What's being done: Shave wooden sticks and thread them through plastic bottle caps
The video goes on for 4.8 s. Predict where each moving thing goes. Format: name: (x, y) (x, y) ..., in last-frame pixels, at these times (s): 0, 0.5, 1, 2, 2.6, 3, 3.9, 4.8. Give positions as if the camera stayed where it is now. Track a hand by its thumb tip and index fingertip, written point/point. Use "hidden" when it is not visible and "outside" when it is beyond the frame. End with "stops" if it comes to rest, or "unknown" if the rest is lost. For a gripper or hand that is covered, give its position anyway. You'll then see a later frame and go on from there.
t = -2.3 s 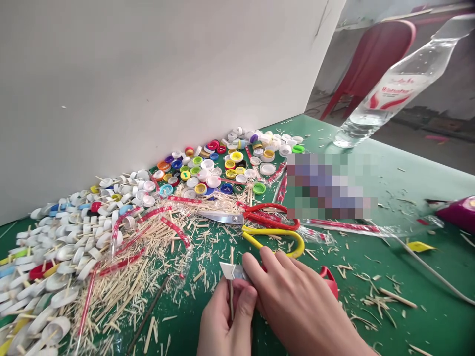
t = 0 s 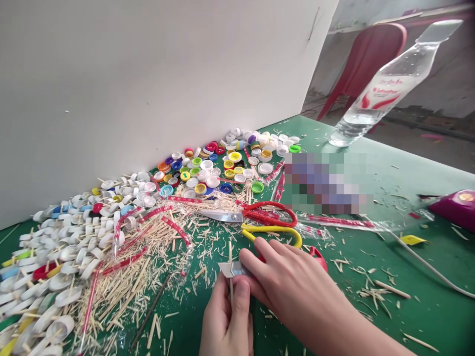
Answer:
wooden stick: (231, 292) (236, 296) (232, 296) (230, 298) (230, 299) (229, 294) (234, 348) (224, 298)
red utility knife: (273, 265) (302, 266) (277, 272) (284, 279) (283, 276) (285, 281) (281, 270) (276, 272)
left hand: (244, 271)/(249, 278) (253, 273)/(246, 305) (252, 273)/(251, 279) (251, 272)/(250, 295) (251, 273)/(250, 295) (250, 265)/(248, 293) (238, 266)/(242, 295) (244, 271)/(243, 296)
right hand: (241, 272)/(253, 271) (256, 246)/(267, 253) (243, 276)/(257, 277) (253, 273)/(260, 280) (256, 267)/(259, 270) (253, 263)/(258, 272) (240, 260)/(258, 260) (259, 267)/(255, 274)

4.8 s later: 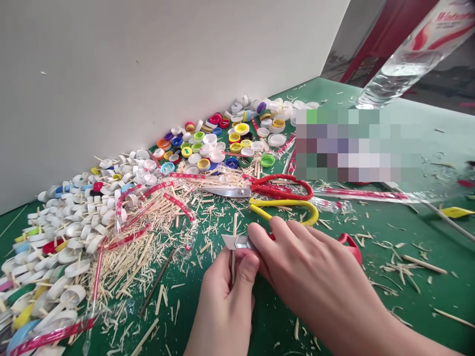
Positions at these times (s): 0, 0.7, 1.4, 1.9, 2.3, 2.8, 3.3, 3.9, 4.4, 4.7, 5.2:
wooden stick: (233, 272) (228, 261) (231, 315) (230, 302) (232, 298) (235, 289) (235, 280) (235, 280) (232, 317) (239, 329) outside
red utility knife: (292, 247) (296, 250) (306, 230) (284, 244) (280, 238) (281, 241) (283, 242) (301, 254) (299, 254) (318, 235) (283, 232)
left hand: (256, 245)/(254, 271) (258, 235)/(252, 257) (249, 238)/(231, 277) (230, 236)/(231, 281) (262, 249)/(255, 271) (265, 253)/(261, 263) (263, 254)/(259, 268) (261, 248)/(257, 276) (257, 247)/(246, 280) (268, 253)/(244, 288) (243, 254)/(228, 290)
right hand: (271, 242)/(267, 249) (269, 234)/(266, 245) (256, 212)/(279, 218) (236, 247)/(256, 241) (251, 239)/(261, 239) (246, 247)/(260, 246) (260, 244)/(265, 246) (253, 239)/(269, 240) (249, 234)/(267, 240) (259, 213)/(279, 224) (239, 235)/(258, 229)

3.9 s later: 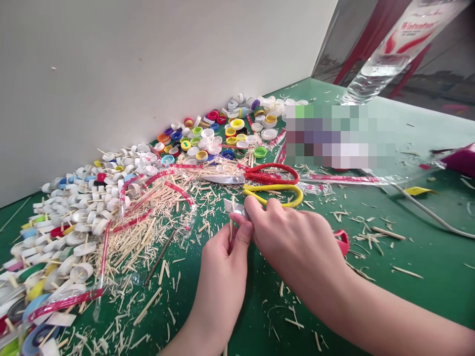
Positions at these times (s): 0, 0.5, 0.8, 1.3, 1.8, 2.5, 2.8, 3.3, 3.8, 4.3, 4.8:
wooden stick: (230, 247) (227, 275) (233, 283) (227, 303) (225, 297) (232, 299) (233, 297) (234, 297) (239, 305) (234, 288) (223, 279)
red utility knife: (286, 225) (285, 226) (301, 209) (272, 208) (267, 215) (282, 228) (281, 224) (278, 223) (307, 199) (268, 209) (273, 216)
left hand: (252, 219)/(249, 245) (249, 218)/(240, 249) (258, 223)/(238, 255) (237, 223)/(224, 254) (257, 227)/(242, 243) (259, 211)/(238, 250) (256, 210)/(236, 245) (247, 204)/(237, 239) (256, 210)/(236, 249) (250, 213)/(245, 236) (254, 222)/(247, 228)
right hand: (246, 215)/(261, 218) (243, 211)/(259, 218) (252, 192)/(269, 204) (234, 209)/(251, 209) (239, 221)/(249, 217) (246, 215)/(254, 215) (250, 211)/(256, 216) (257, 213)/(253, 218) (264, 175)/(281, 188) (235, 211)/(252, 216) (240, 217)/(251, 217)

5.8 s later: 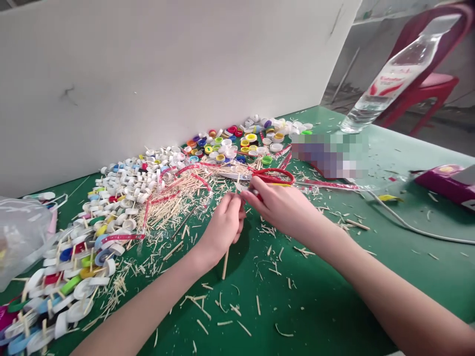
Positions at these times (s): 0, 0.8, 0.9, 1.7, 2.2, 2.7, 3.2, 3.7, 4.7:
wooden stick: (231, 232) (195, 269) (194, 271) (187, 263) (187, 260) (199, 268) (191, 271) (190, 262) (190, 262)
red utility knife: (267, 196) (225, 209) (227, 210) (228, 211) (231, 216) (261, 192) (232, 212) stops
left hand: (241, 195)/(242, 207) (200, 211)/(199, 229) (203, 215)/(199, 231) (201, 217)/(204, 231) (205, 216)/(203, 233) (220, 223)/(204, 242) (204, 217)/(202, 233) (208, 215)/(201, 230) (210, 215)/(203, 231)
right hand: (242, 193)/(252, 192) (200, 216)/(207, 214) (202, 217)/(208, 214) (202, 217)/(211, 214) (205, 219)/(212, 212) (234, 184)/(244, 186) (204, 215)/(213, 212) (203, 219)/(212, 210) (205, 212)/(214, 205)

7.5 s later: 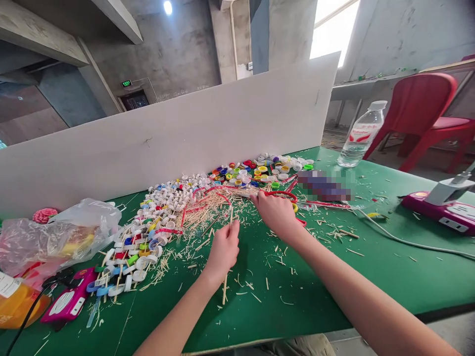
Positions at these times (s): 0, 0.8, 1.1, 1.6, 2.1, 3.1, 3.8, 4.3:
wooden stick: (227, 255) (226, 256) (221, 258) (220, 253) (228, 261) (222, 254) (227, 250) (218, 236)
red utility knife: (275, 207) (249, 215) (248, 219) (252, 226) (275, 216) (250, 219) (265, 219) (257, 217)
left hand: (239, 219)/(232, 237) (239, 218)/(230, 232) (235, 215)/(229, 229) (231, 213)/(227, 231) (244, 223)/(234, 243) (235, 219)/(231, 234) (231, 219)/(234, 229) (219, 208)/(224, 219)
right hand: (252, 197)/(260, 202) (230, 220)/(236, 220) (226, 219)/(233, 218) (234, 220)/(235, 221) (252, 202)/(260, 208) (227, 219)/(234, 218) (240, 212)/(250, 216) (234, 215)/(234, 212)

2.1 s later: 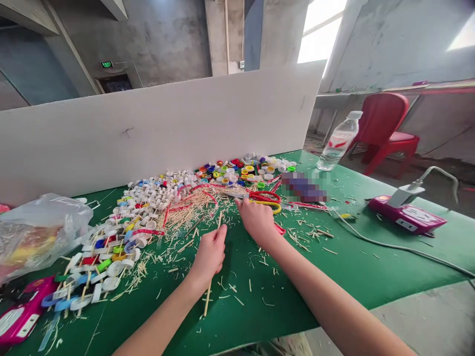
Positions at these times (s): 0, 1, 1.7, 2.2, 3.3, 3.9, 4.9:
wooden stick: (213, 263) (206, 256) (211, 250) (203, 233) (225, 199) (233, 207) (227, 222)
red utility knife: (260, 215) (236, 218) (250, 218) (243, 217) stops
left hand: (230, 224)/(219, 244) (222, 219)/(216, 234) (218, 219)/(219, 230) (205, 207)/(210, 219) (221, 166)/(220, 164) (222, 158)/(221, 160) (204, 216)/(203, 220)
right hand: (239, 201)/(247, 208) (213, 219)/(220, 218) (227, 211)/(236, 215) (220, 214)/(220, 211) (231, 210)/(222, 208) (228, 210)/(225, 210) (238, 221)/(223, 222)

